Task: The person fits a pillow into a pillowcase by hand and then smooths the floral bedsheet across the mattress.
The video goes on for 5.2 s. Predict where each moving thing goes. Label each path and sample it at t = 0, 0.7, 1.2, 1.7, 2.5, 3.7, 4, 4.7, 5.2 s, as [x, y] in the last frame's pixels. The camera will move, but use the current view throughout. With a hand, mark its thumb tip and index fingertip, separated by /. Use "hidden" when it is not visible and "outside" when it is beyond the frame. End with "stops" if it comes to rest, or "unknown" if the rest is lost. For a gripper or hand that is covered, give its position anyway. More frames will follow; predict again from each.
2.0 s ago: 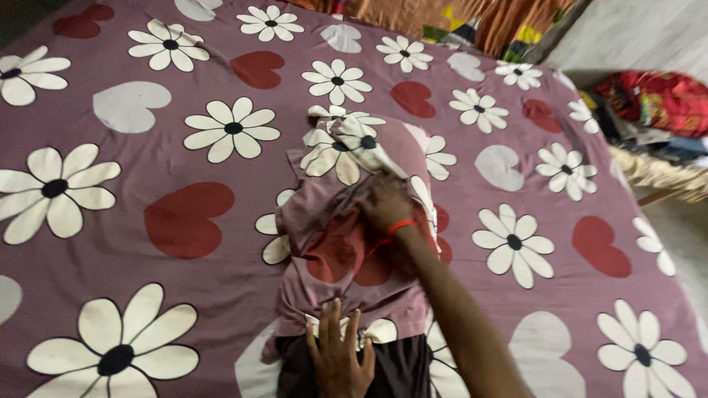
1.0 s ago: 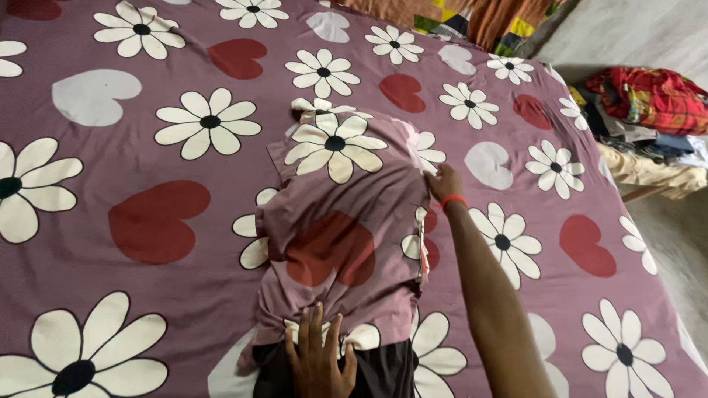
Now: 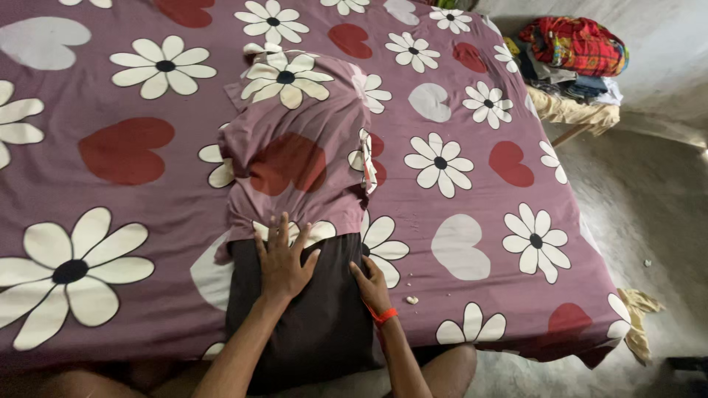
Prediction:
black pillow: [310, 315] [236, 331] [207, 339] [206, 353] [290, 322] [288, 312] [291, 329] [287, 317] [291, 320]
purple floral pillowcase: [297, 160] [257, 139] [241, 137] [236, 161] [282, 169] [287, 168] [290, 172] stops
left hand: [317, 252]/[306, 223] [249, 206]/[230, 167] [205, 195]/[197, 190] [189, 210]/[183, 193] [260, 256]/[250, 241] [265, 255]/[210, 233] [261, 258]/[216, 226] [241, 260]/[228, 227] [214, 300]/[220, 286]
right hand: [351, 265]/[353, 257] [214, 318]/[218, 273] [247, 215]/[240, 186] [227, 287]/[223, 262] [322, 264]/[338, 237] [257, 219]/[263, 217] [263, 262]/[266, 263] [340, 251]/[337, 237] [372, 264]/[364, 257]

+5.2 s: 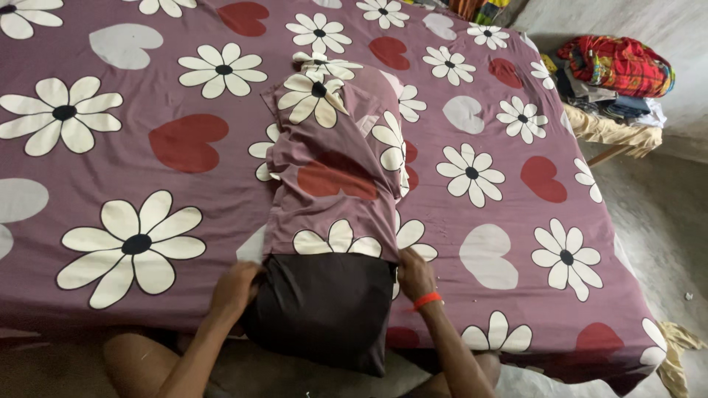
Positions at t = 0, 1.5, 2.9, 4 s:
black pillow: [323, 307] [329, 318] [328, 323] [333, 289]
purple floral pillowcase: [332, 175] [330, 179] [329, 190] [332, 190]
left hand: [255, 282]/[262, 269] [287, 226]/[262, 214] [332, 233]/[319, 209] [338, 215]/[326, 193]
right hand: [402, 263]/[395, 255] [398, 200]/[392, 215] [391, 259]/[392, 262] [383, 115]/[383, 110]

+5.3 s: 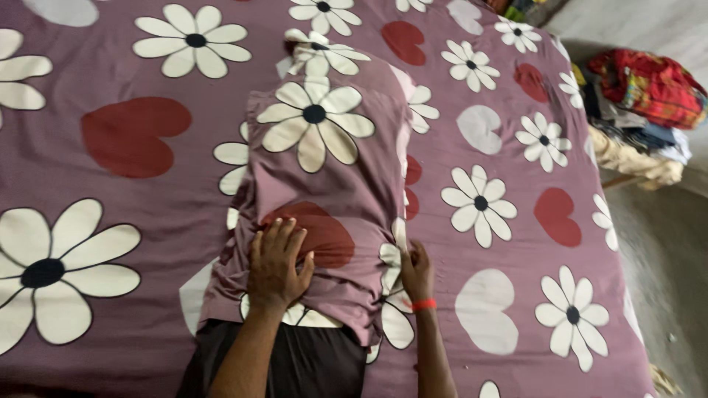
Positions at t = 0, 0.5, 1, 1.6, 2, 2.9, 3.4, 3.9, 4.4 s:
black pillow: [297, 360] [293, 372] [282, 386] [283, 381] [279, 382] [327, 386] [344, 378] [319, 374] [321, 370]
purple floral pillowcase: [319, 216] [308, 216] [312, 220] [306, 228] [306, 230] [317, 223] [337, 215] [346, 210] [341, 209]
left hand: [310, 254]/[300, 227] [310, 254]/[297, 228] [270, 281]/[244, 248] [234, 325]/[225, 319] [222, 326]/[215, 322] [370, 350]/[345, 322] [371, 355]/[373, 348] [247, 319]/[257, 292] [245, 332]/[263, 303]
right hand: [402, 252]/[404, 245] [368, 288]/[375, 278] [366, 316]/[366, 320] [358, 339]/[362, 329] [367, 338]/[367, 336] [365, 334]/[356, 321] [369, 366]/[358, 362] [401, 381]/[403, 374] [400, 343]/[402, 327]

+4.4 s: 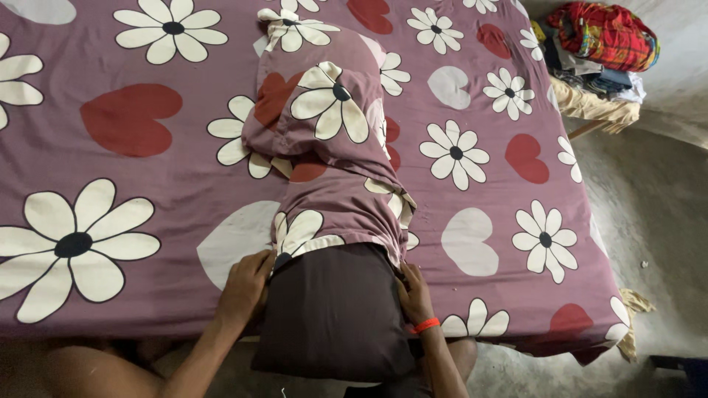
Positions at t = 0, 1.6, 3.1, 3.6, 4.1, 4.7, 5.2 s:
black pillow: [332, 313] [329, 100] hidden [285, 207] hidden hidden hidden
purple floral pillowcase: [332, 166] [335, 182] [356, 104] [346, 180] [324, 142] [325, 138] [326, 230]
left hand: [261, 279]/[274, 253] [250, 80]/[251, 80] outside [191, 72]/[166, 46] [272, 86]/[255, 51] [289, 183]/[253, 168] [270, 278]/[236, 254]
right hand: [398, 279]/[398, 266] [437, 93]/[440, 94] unknown

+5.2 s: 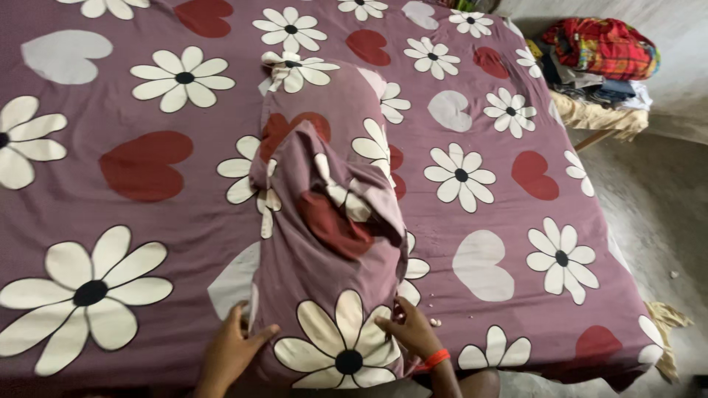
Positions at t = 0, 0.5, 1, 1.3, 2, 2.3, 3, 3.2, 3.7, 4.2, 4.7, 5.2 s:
purple floral pillowcase: [332, 265] [328, 261] [363, 145] [353, 107] [321, 290] [326, 276] [322, 320] [315, 321] [318, 319] [355, 275] [365, 120] [341, 174]
left hand: [277, 321]/[244, 297] [290, 188]/[267, 184] [290, 62]/[292, 57] [255, 69]/[258, 61] [218, 328]/[233, 333] [281, 295]/[282, 274] outside [193, 383]/[199, 360] [276, 350]/[266, 335] [320, 256]/[291, 219] [285, 105]/[271, 102] [252, 172]/[236, 157]
right hand: [380, 313]/[392, 295] [374, 222]/[389, 205] [475, 110]/[472, 95] [493, 137]/[493, 131] [430, 309]/[423, 303] [396, 248]/[398, 238] [437, 335]/[428, 323] [427, 333]/[418, 327] [357, 344]/[376, 348] [442, 297]/[431, 270] [437, 130]/[446, 117] [416, 191]/[419, 183]

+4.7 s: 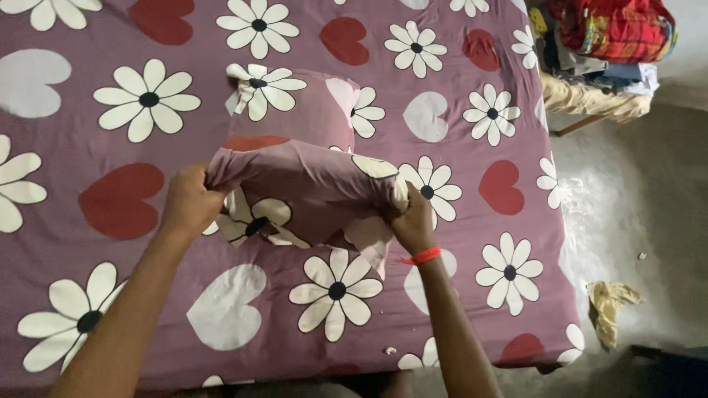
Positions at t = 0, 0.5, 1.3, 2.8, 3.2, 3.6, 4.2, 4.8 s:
purple floral pillowcase: [310, 193] [296, 226] [301, 293] [448, 217] [502, 189] [495, 196] [500, 197] [509, 196]
left hand: [232, 184]/[220, 180] [211, 234]/[194, 222] [237, 360]/[236, 347] [443, 234]/[414, 237] [503, 216]/[476, 216] [496, 217]/[474, 216] [484, 203]/[467, 212] [499, 149]/[476, 156]
right hand: [377, 204]/[387, 189] [368, 235]/[372, 227] [354, 312]/[353, 306] [491, 235]/[480, 243] [560, 227]/[550, 226] [544, 221]/[536, 229] [549, 222]/[547, 233] [538, 160]/[532, 167]

